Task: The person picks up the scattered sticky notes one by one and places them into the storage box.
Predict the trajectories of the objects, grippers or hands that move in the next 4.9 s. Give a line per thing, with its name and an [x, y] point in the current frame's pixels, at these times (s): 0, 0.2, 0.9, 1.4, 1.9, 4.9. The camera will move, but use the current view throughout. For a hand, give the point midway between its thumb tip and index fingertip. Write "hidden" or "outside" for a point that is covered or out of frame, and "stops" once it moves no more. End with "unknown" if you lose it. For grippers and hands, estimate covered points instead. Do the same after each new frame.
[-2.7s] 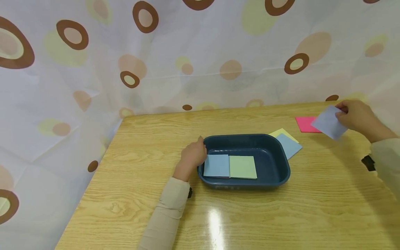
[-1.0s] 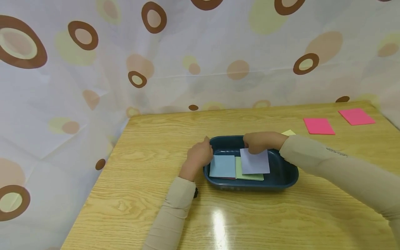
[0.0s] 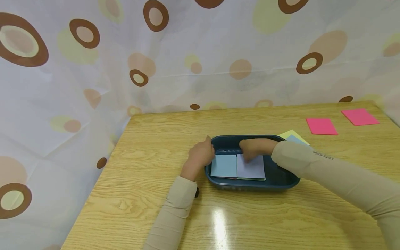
right hand: [248, 156] [246, 157] [245, 158] [246, 155] [263, 126] [299, 123]

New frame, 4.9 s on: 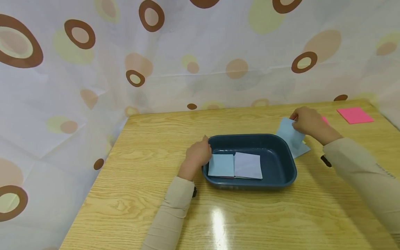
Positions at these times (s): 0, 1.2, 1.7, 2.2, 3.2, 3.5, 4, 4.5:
light blue sticky note pad: [291, 133] [252, 158] hidden hidden [248, 166] stops
right hand: [295, 122] [252, 145] unknown

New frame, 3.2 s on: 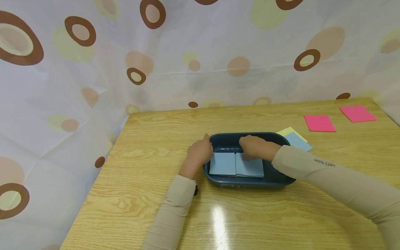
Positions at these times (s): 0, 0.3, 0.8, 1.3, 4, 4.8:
pink sticky note pad: [319, 124] [319, 124] [319, 124] [319, 124] hidden [285, 107]
right hand: [246, 152] [249, 161] [253, 165] [249, 159] unknown

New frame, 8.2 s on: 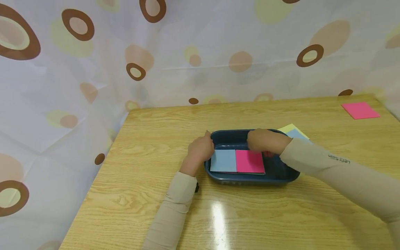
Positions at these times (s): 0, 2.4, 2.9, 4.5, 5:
light blue sticky note pad: [298, 136] hidden [288, 117] [250, 160] [250, 161]

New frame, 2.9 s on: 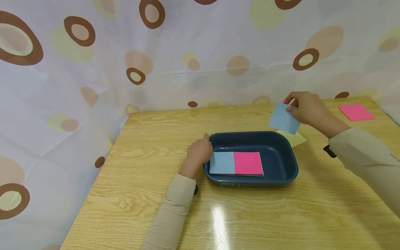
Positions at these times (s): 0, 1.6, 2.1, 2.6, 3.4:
light blue sticky note pad: [285, 119] [248, 162] stops
right hand: [287, 108] [244, 152] unknown

